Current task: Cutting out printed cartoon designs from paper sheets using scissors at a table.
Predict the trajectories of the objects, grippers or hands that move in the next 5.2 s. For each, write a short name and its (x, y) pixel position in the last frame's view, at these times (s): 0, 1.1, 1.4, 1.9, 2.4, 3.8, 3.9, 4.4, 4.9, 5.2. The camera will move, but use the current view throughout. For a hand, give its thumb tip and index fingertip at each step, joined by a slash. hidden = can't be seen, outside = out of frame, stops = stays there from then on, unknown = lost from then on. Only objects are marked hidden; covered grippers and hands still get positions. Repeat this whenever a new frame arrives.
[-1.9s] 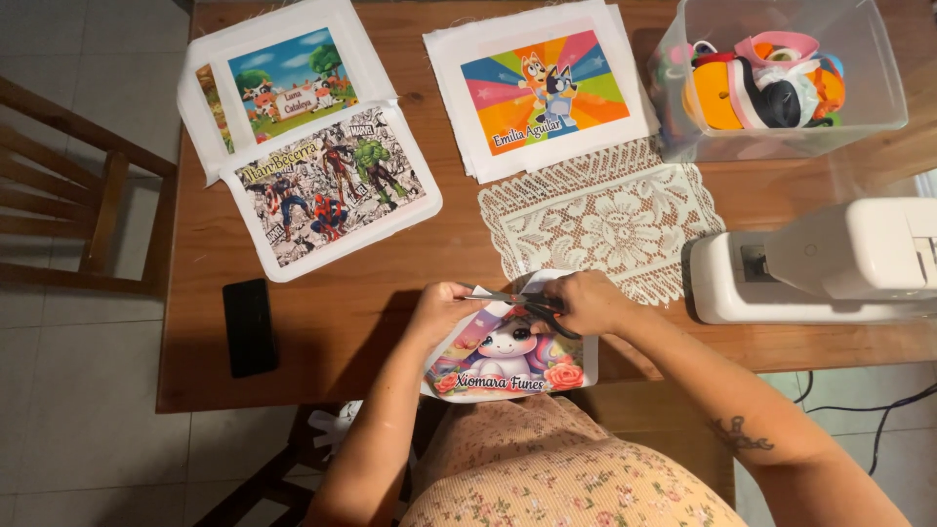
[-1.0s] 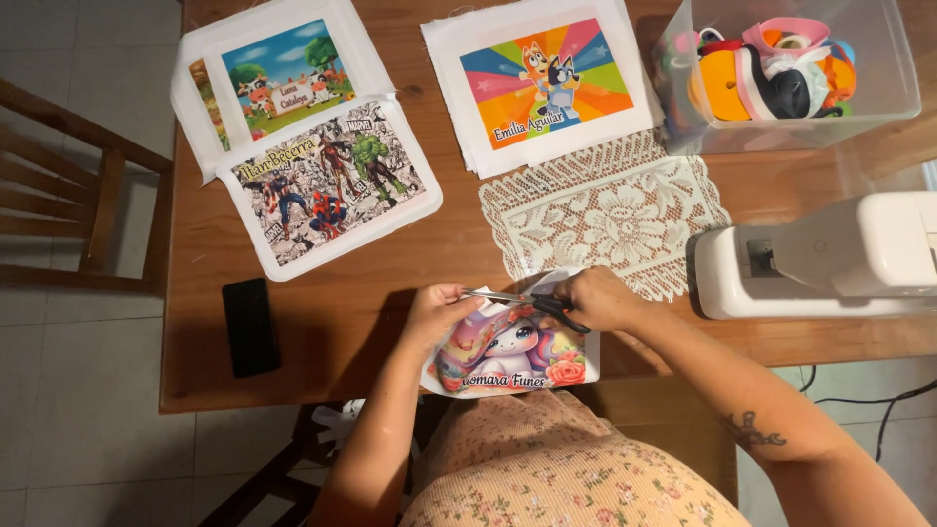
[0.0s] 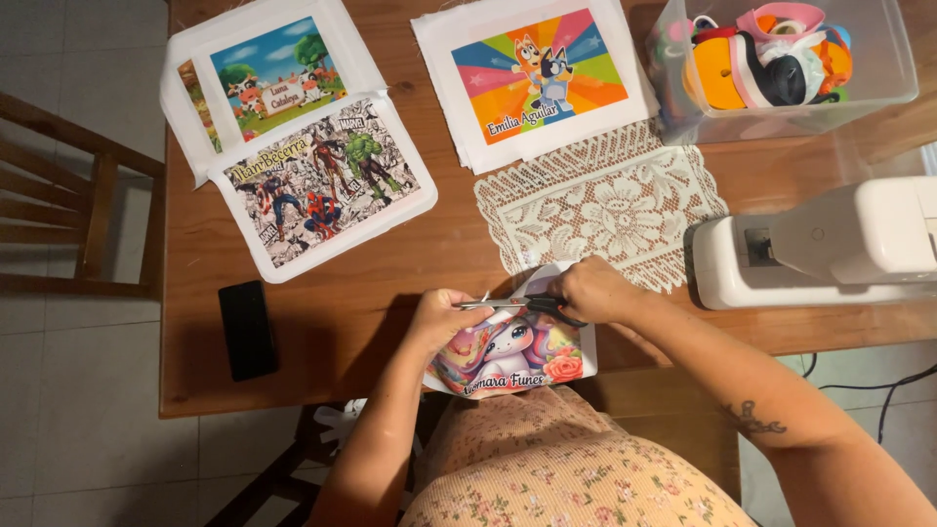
black-handled scissors: (523, 303) (519, 300) (524, 258) (517, 250) (573, 253) (512, 299) (512, 300) (515, 303) stops
unicorn print sheet: (509, 346) (509, 343) (508, 344) (510, 336) (475, 322) (472, 337) stops
left hand: (492, 318)/(486, 314) (489, 312)/(485, 306) (490, 311)/(490, 307) (473, 333)/(464, 316) (418, 288)/(413, 283) (471, 311)/(473, 303) (472, 309)/(475, 301) (474, 309)/(476, 304) (468, 312)/(469, 306) (468, 314)/(466, 311)
right hand: (551, 317)/(568, 304) (551, 315)/(564, 303) (521, 286)/(540, 284) (506, 289)/(514, 274) (538, 291)/(555, 282) (522, 338)/(541, 313) (520, 337)/(541, 312) (529, 333)/(554, 313) (534, 330)/(562, 313) (537, 334)/(563, 316)

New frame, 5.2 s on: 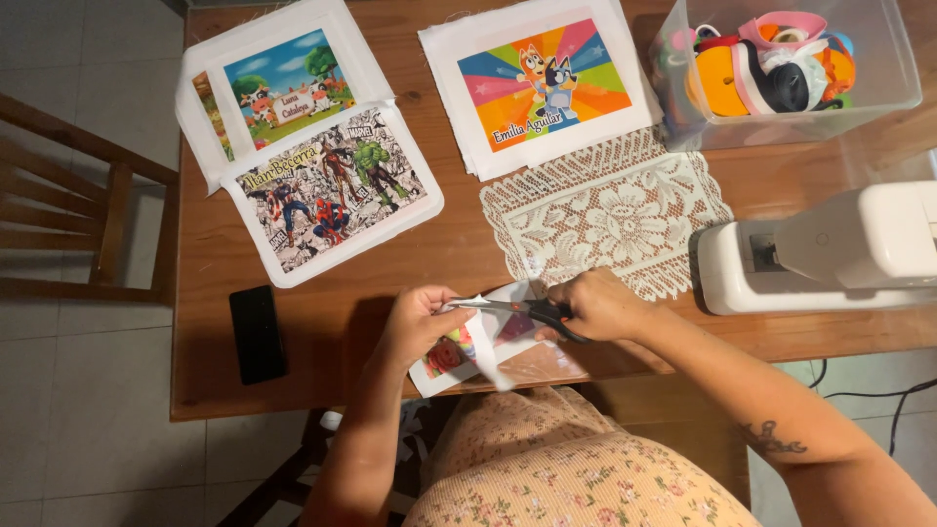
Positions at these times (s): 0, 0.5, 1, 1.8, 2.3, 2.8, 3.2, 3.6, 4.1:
black-handled scissors: (524, 307) (522, 311) (524, 308) (525, 311) (526, 280) (624, 212) (677, 232) (538, 306) (528, 309)
unicorn print sheet: (480, 341) (478, 343) (482, 341) (486, 342) (496, 336) (512, 308) (501, 294) (478, 318) (482, 320)
left hand: (473, 316)/(471, 313) (481, 323)/(481, 323) (495, 330)/(494, 325) (487, 325)/(486, 322) (495, 321)/(496, 317) (457, 361)/(447, 366) (408, 300)/(409, 299) (478, 311)/(483, 306) (487, 331)/(494, 314)
right hand: (542, 337)/(568, 319) (549, 338)/(571, 319) (555, 326)/(562, 315) (546, 336)/(565, 318) (508, 321)/(518, 313) (580, 248)/(597, 246) (630, 267)/(642, 265) (548, 351)/(564, 320) (537, 357)/(556, 326)

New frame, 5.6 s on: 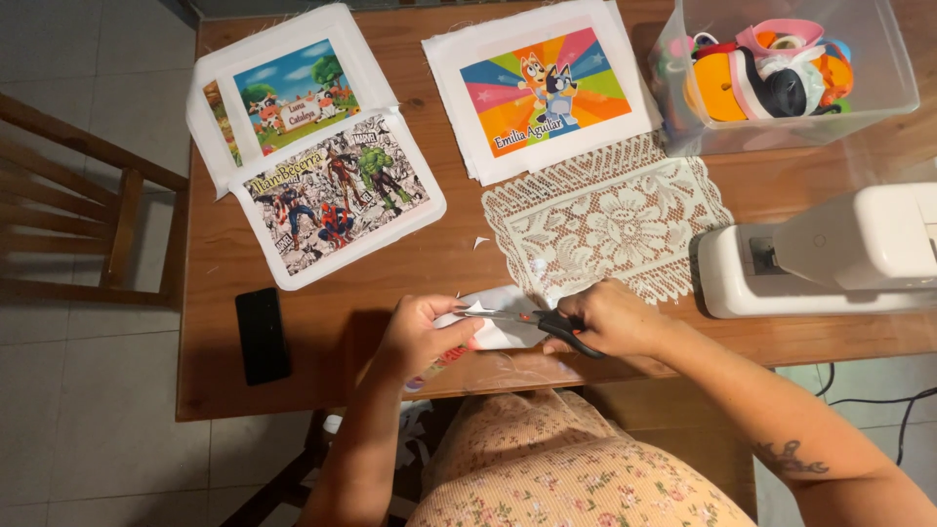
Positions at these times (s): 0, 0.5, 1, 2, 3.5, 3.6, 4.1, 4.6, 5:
black-handled scissors: (536, 319) (533, 321) (534, 324) (539, 287) (529, 305) (525, 306) (527, 312) (532, 317) (534, 317)
left hand: (472, 332)/(477, 330) (486, 330)/(489, 330) (487, 336)/(489, 336) (494, 337)/(495, 341) (488, 309)/(493, 303) (492, 312)/(497, 303) (484, 312)/(489, 307) (483, 324)/(486, 323) (477, 326)/(479, 323)
right hand: (548, 351)/(579, 331) (547, 357)/(577, 334) (548, 356)/(578, 334) (534, 332)/(556, 328) (542, 354)/(559, 323) (537, 357)/(556, 325) (533, 356)/(560, 331) (542, 351)/(578, 331) (547, 346)/(582, 329)

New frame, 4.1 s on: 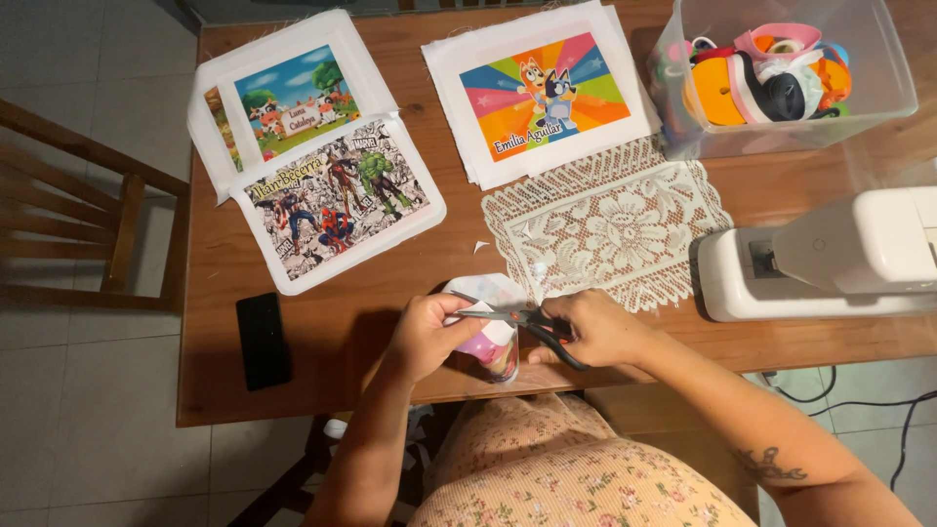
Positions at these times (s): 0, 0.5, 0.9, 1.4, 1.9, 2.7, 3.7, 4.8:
black-handled scissors: (527, 319) (532, 324) (534, 324) (531, 325) (530, 330) (540, 293) (584, 273) (584, 328)
unicorn print sheet: (488, 331) (488, 336) (487, 337) (489, 339) (490, 342) (499, 338) (288, 137) (289, 177)
left hand: (484, 320)/(489, 314) (483, 332)/(486, 330) (478, 333)/(479, 330) (488, 338)/(487, 337) (494, 343)/(495, 338) (486, 332)/(492, 331) (265, 208)/(251, 208) (482, 294)/(442, 266)
right hand: (533, 363)/(560, 338) (542, 359)/(579, 338) (548, 353)/(583, 336) (548, 357)/(581, 335) (546, 366)/(576, 341) (544, 336)/(564, 319) (558, 300)/(572, 288) (582, 352)/(585, 347)

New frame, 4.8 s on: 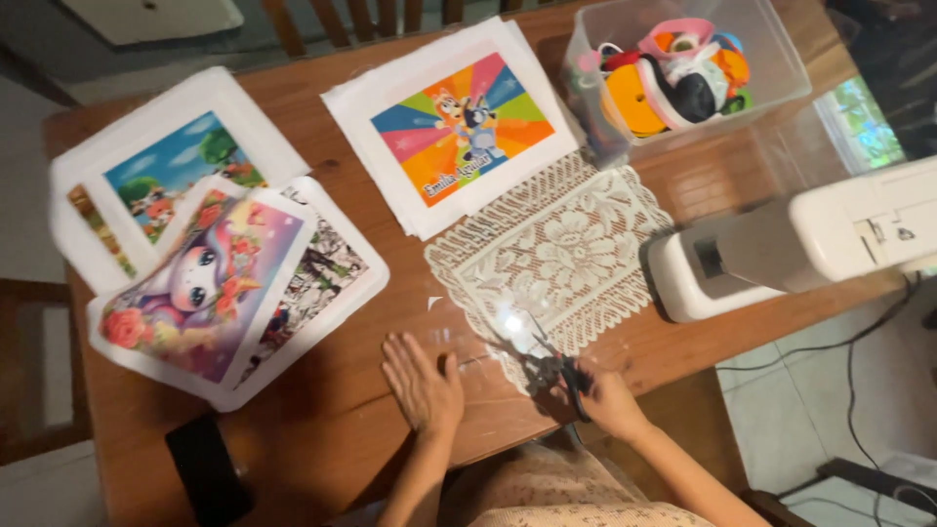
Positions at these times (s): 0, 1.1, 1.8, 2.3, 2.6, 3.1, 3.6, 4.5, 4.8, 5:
black-handled scissors: (556, 362) (455, 411) (489, 407) (527, 364) (522, 361) (522, 354) (518, 355) (509, 357) stops
unicorn print sheet: (198, 281) (198, 281) (198, 281) (211, 279) (211, 273) (214, 278) (214, 272) (429, 402) (374, 401) (338, 384)
left hand: (446, 351)/(397, 333) (439, 454)/(405, 424) (357, 475)/(349, 507) (263, 342)/(249, 324) (260, 347)/(249, 328) (270, 329)/(253, 324) (256, 323)/(259, 327) (358, 405)/(355, 409) (353, 408)/(322, 349) (365, 399)/(360, 380)
right hand: (560, 387)/(561, 380) (479, 385)/(472, 381) (529, 398)/(502, 376) (552, 387)/(550, 346) (555, 371)/(546, 345) (568, 359)/(547, 338) (551, 367)/(540, 344) (437, 359)/(430, 357) (414, 347)/(399, 349) (381, 342)/(364, 348)

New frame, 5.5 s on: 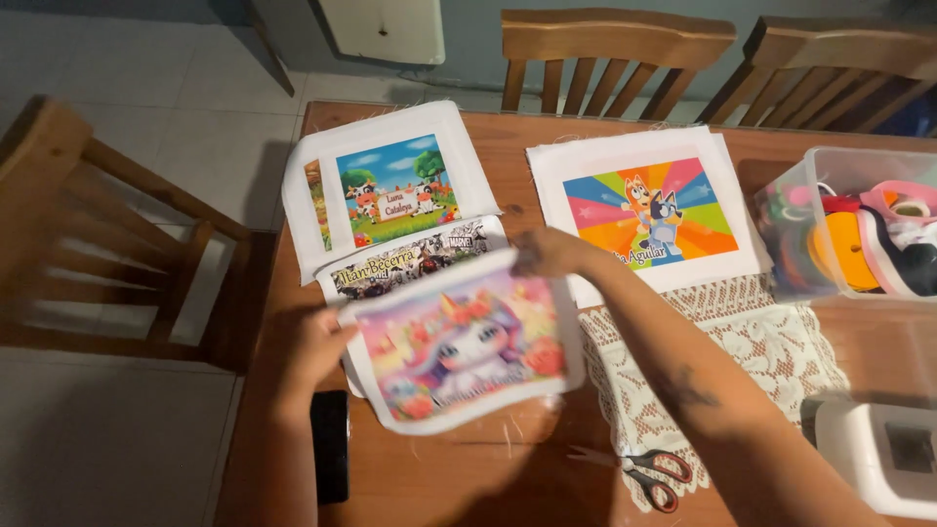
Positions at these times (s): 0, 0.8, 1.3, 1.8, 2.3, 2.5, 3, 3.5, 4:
unicorn print sheet: (461, 344) (417, 293) (440, 316) stops
left hand: (364, 330)/(354, 339) (361, 321)/(335, 316) (373, 332)/(344, 326) (439, 375)/(427, 343) (454, 388)/(455, 379) (454, 390)/(453, 382) (463, 389)/(458, 377) (475, 382)/(470, 370) (383, 347)/(354, 342)
right hand: (514, 273)/(512, 256) (562, 306)/(573, 288) (528, 347)/(535, 334) (527, 323)/(541, 320) (533, 347)/(537, 327) (525, 369)/(519, 350) (504, 372)/(506, 361) (506, 359)/(509, 358) (516, 320)/(526, 309)

